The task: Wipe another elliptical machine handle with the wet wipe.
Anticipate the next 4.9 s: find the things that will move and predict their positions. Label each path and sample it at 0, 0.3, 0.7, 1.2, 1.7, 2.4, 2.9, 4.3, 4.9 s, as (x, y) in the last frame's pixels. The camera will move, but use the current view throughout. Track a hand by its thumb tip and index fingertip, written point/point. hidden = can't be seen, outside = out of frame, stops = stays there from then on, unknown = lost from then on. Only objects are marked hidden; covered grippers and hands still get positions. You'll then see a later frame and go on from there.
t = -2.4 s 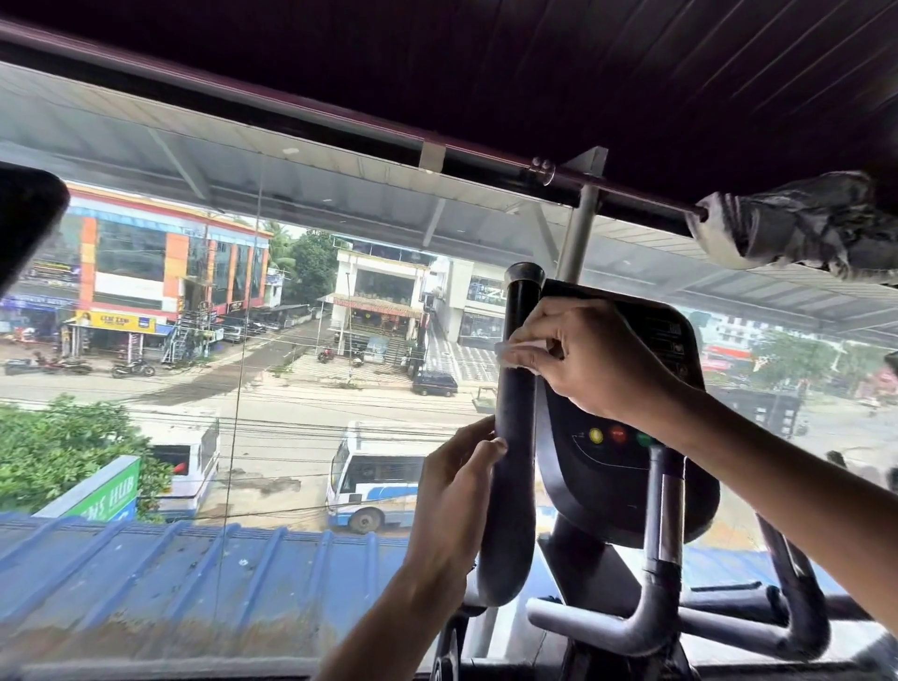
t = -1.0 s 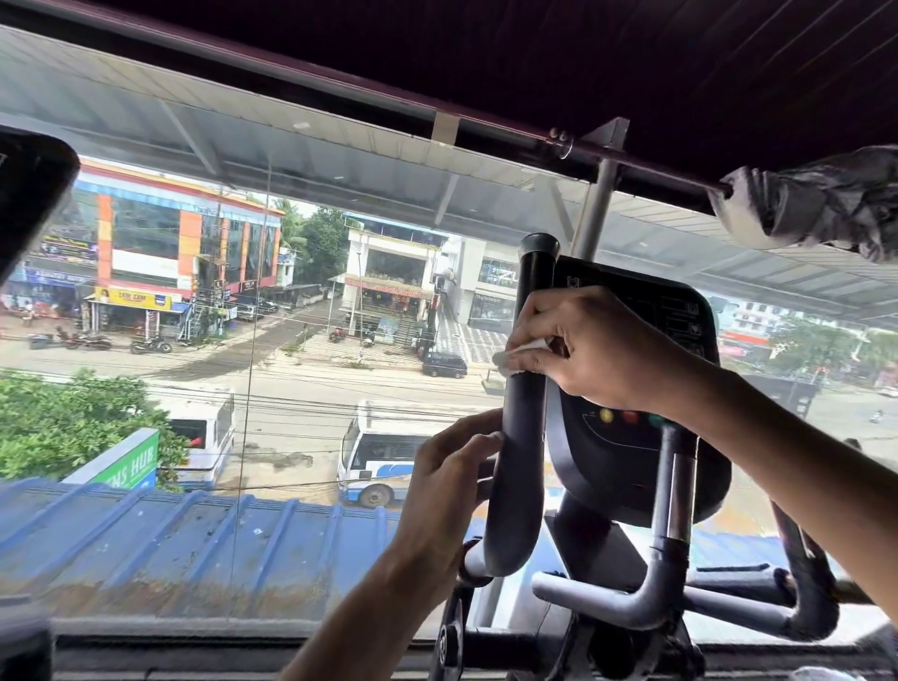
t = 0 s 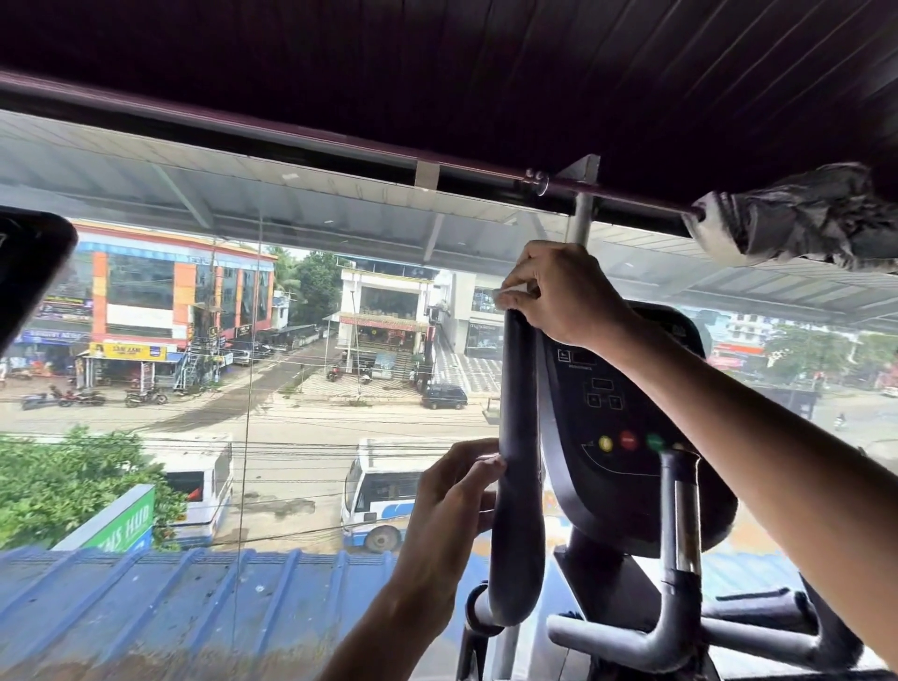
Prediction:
white wet wipe: (505, 292) (501, 289) (497, 357) (494, 379) (499, 442) (530, 471) (539, 418) (519, 509) (519, 545)
left hand: (504, 461)/(525, 454) (504, 465)/(525, 451) (501, 471)/(520, 449) (496, 476)/(525, 464) (499, 498)/(532, 484) (493, 499)/(527, 487) (505, 483)/(504, 442) (477, 545)/(508, 527) (484, 544)/(518, 567)
right hand: (499, 294)/(507, 291) (495, 294)/(503, 295) (491, 361)/(496, 356) (485, 385)/(494, 387) (499, 448)/(498, 436) (533, 477)/(532, 459) (542, 413)/(544, 406) (518, 502)/(519, 483) (530, 556)/(537, 550)

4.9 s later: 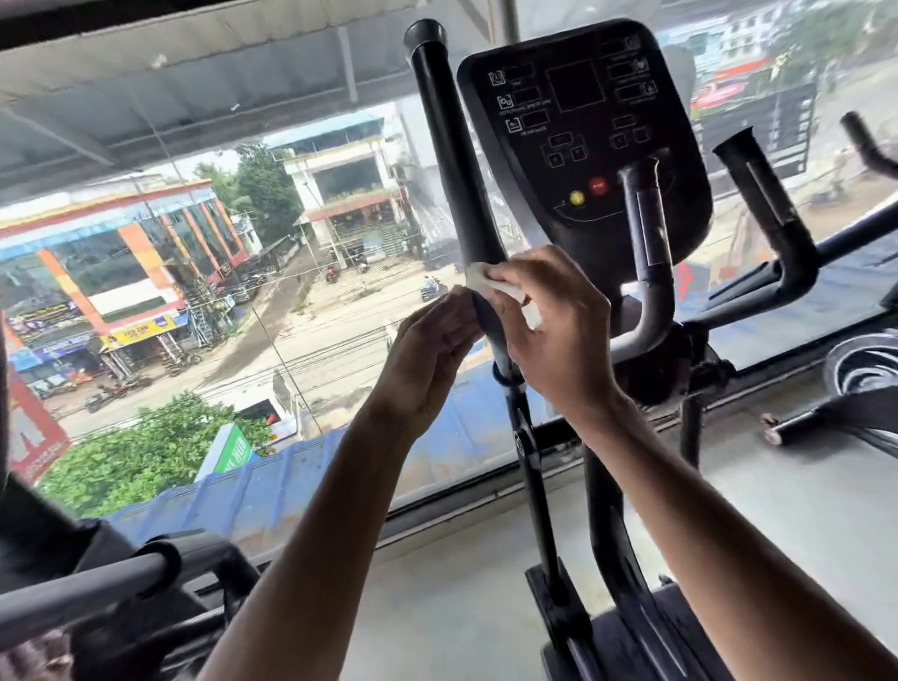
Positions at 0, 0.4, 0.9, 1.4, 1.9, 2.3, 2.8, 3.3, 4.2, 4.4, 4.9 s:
white wet wipe: (490, 281) (519, 354) (515, 365) (517, 362) (511, 362) (525, 367) (527, 372) (529, 347) (534, 367) (539, 377) (546, 396)
left hand: (466, 297)/(496, 300) (470, 299)/(492, 305) (476, 307)/(497, 309) (491, 327)/(496, 304) (490, 332)/(498, 309) (489, 333)/(505, 320) (485, 331)/(506, 326) (489, 332)/(490, 317) (498, 332)/(490, 318) (498, 347)/(480, 325) (548, 404)/(537, 402)
right hand: (500, 284)/(506, 278) (512, 354)/(517, 358) (516, 361)/(523, 358) (518, 358)/(517, 353) (518, 360)/(517, 355) (519, 367)/(517, 362) (523, 372)/(518, 368) (524, 346)/(522, 351) (531, 366)/(533, 360) (541, 372)/(551, 361) (550, 391)/(559, 396)

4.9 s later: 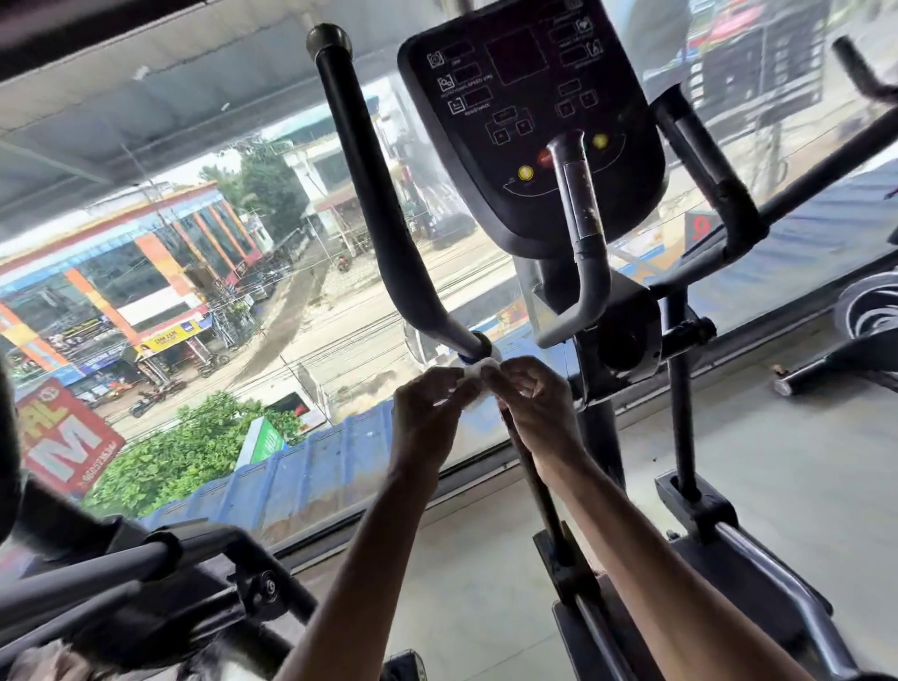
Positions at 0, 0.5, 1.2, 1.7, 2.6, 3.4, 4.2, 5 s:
white wet wipe: (478, 376) (494, 378) (491, 327) (482, 330) (448, 313) (444, 308) (470, 319) (447, 302)
left hand: (480, 383)/(473, 382) (477, 367)/(473, 362) (458, 327)/(399, 316) (439, 316)/(432, 330) (427, 313)/(435, 324) (414, 313)/(432, 329) stops
right hand: (482, 372)/(491, 375) (497, 377)/(499, 348) (489, 335)/(486, 319) (488, 344)/(478, 322) (466, 344)/(461, 316) (461, 340)/(458, 315) (478, 338)/(469, 317) (462, 325)/(458, 304)

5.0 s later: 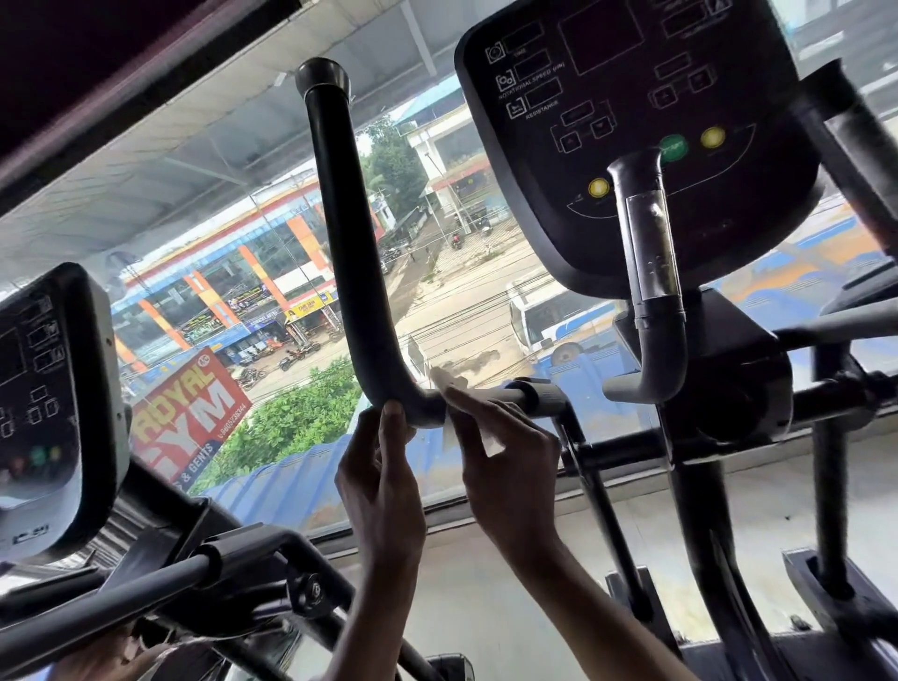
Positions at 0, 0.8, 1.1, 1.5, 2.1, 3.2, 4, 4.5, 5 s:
white wet wipe: (446, 379) (391, 342) (399, 339) (381, 277) (392, 367) (359, 167) (353, 125) (337, 71) (321, 80)
left hand: (391, 408)/(418, 414) (375, 377)/(350, 339) (351, 333)/(338, 292) (343, 315)/(337, 280) (329, 325)/(339, 278) (328, 236)/(328, 195) (335, 229)/(326, 185) (331, 229)/(324, 183) (328, 232)/(324, 192)
right hand: (462, 408)/(457, 383) (404, 342)/(400, 328) (404, 344)/(401, 334) (386, 296)/(383, 283) (397, 370)/(394, 360) (361, 165)/(359, 154) (353, 124)/(353, 113) (345, 75)/(337, 55) (343, 108)/(325, 95)

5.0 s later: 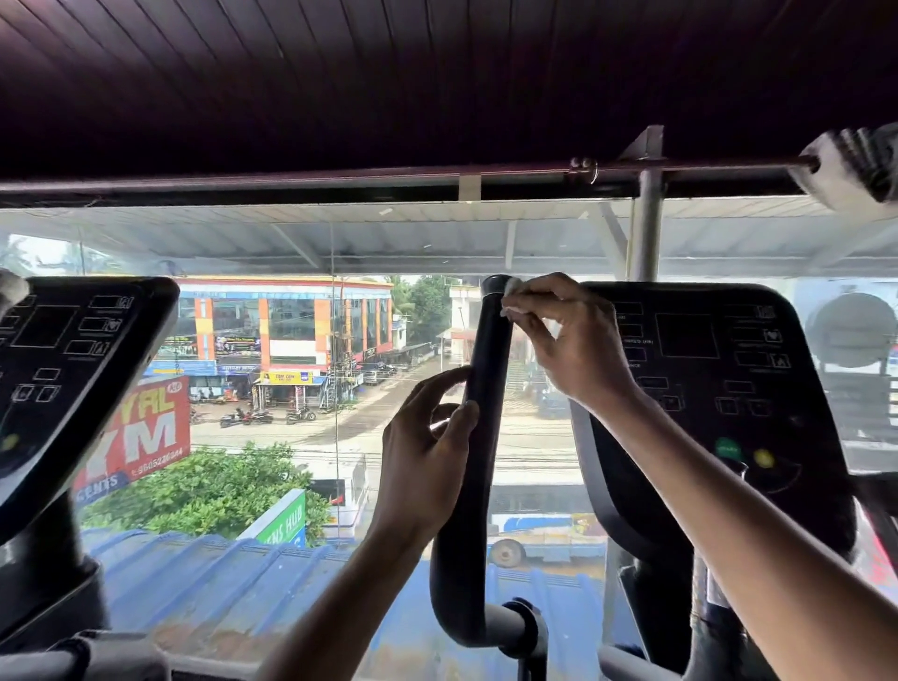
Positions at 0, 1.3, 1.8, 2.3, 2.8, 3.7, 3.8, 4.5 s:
white wet wipe: (509, 293) (479, 323) (484, 446) outside outside (468, 615) (480, 615) (480, 616)
left hand: (471, 409)/(475, 372) (474, 418)/(476, 382) (462, 472)/(451, 425) outside outside (461, 614)/(463, 598) (471, 610)/(475, 598) (472, 635)/(484, 604)
right hand: (514, 317)/(507, 304) (497, 323)/(488, 315) (500, 436)/(482, 427) outside outside/(488, 679) (465, 655)/(506, 632) (466, 655)/(508, 632) (455, 650)/(488, 632)

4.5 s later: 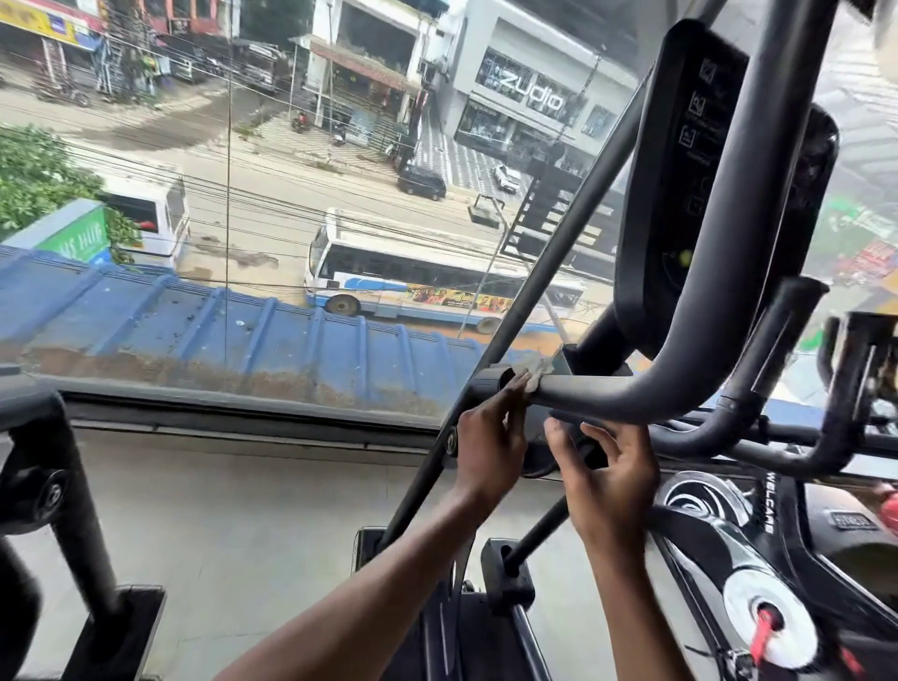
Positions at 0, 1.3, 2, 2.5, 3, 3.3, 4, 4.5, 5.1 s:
white wet wipe: (528, 382) (551, 367) (586, 366) (604, 367) (624, 366) (629, 369) (648, 336) (641, 306) (666, 223)
left hand: (519, 397)/(530, 373) (534, 414)/(540, 378) (555, 421)/(566, 384) (574, 422)/(583, 382) (601, 407)/(614, 363) (612, 404)/(629, 374) (616, 406)/(621, 370) (639, 367)/(646, 341) (681, 323)/(675, 269)
right hand: (558, 418)/(586, 404) (599, 406)/(581, 406) (648, 420)/(604, 411) (665, 419)/(687, 398) (659, 420)/(683, 392) (651, 446)/(699, 367) (655, 374)/(660, 352) (667, 308)/(669, 307) (696, 216)/(692, 218)

